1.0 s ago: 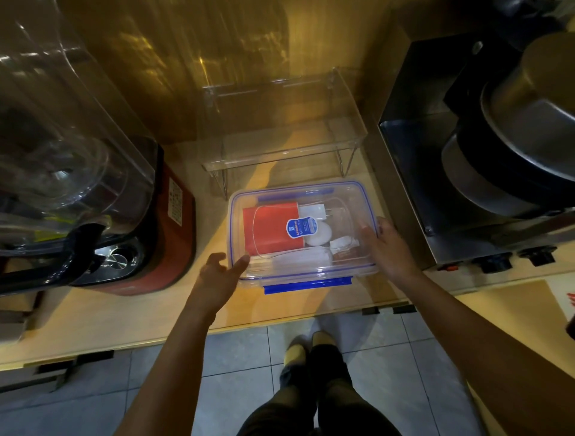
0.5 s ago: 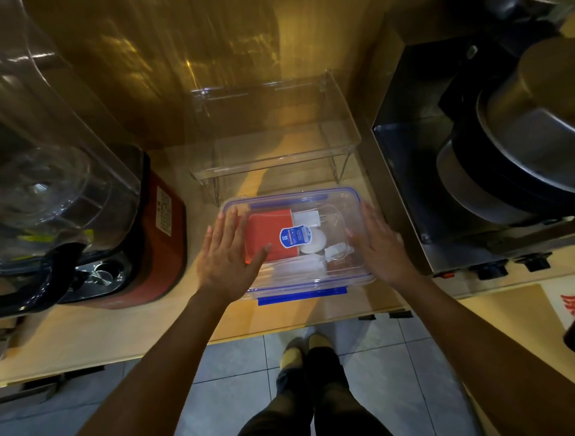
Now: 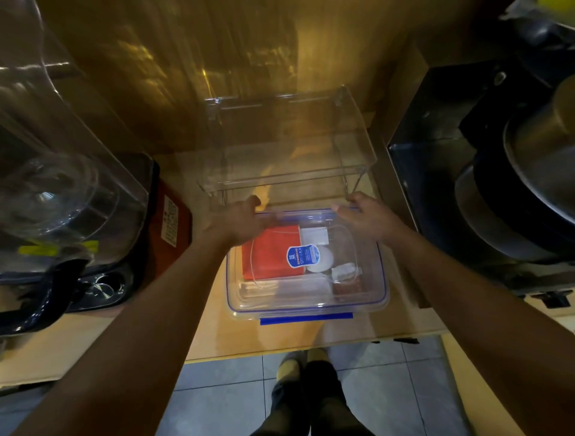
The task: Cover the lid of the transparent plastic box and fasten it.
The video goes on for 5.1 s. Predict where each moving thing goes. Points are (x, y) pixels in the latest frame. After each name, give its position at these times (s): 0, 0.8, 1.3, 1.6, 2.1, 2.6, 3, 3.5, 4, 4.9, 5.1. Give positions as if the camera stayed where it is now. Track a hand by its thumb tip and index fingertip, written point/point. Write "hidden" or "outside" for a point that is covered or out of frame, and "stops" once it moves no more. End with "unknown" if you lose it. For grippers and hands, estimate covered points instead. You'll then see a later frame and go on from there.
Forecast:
clear plastic lid with blue trim: (305, 259) (304, 261) (303, 260) (303, 259) (304, 260) (304, 258) (304, 258) (305, 257) (303, 257) (282, 107) (277, 61)
transparent plastic box: (305, 266) (304, 265) (303, 265) (303, 264) (303, 264) (304, 262) (304, 262) (305, 261) (303, 263) (284, 150) (279, 99)
left hand: (281, 211)/(258, 200) (282, 222)/(272, 208) (320, 335)/(317, 287) (300, 320)/(316, 282) (309, 321)/(339, 280) (312, 319)/(340, 279) (314, 311)/(339, 287) (316, 304)/(331, 275) (243, 265)/(233, 278) (167, 134)/(207, 149) (184, 81)/(203, 103)
right hand: (331, 205)/(342, 203) (318, 219)/(315, 207) (315, 217)/(317, 202) (317, 216)/(317, 200) (316, 218)/(315, 207) (302, 218)/(302, 206) (302, 216)/(301, 204) (311, 215)/(313, 195) (357, 244)/(361, 245) (391, 114)/(409, 76) (355, 65)/(376, 36)

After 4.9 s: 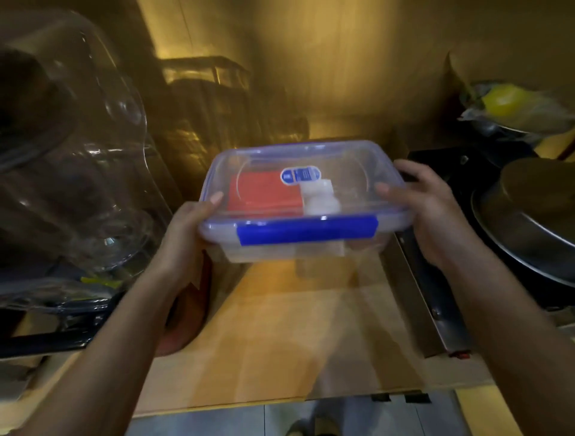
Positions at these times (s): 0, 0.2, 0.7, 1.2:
clear plastic lid with blue trim: (301, 180) (297, 148) (293, 168) (293, 167)
transparent plastic box: (303, 209) (298, 174) (295, 186) (295, 185)
left hand: (221, 197)/(243, 207) (230, 160)/(240, 174) (243, 180)/(245, 195) (251, 173)/(227, 176)
right hand: (379, 186)/(390, 161) (352, 152)/(366, 133) (333, 178)/(341, 153) (330, 174)/(336, 154)

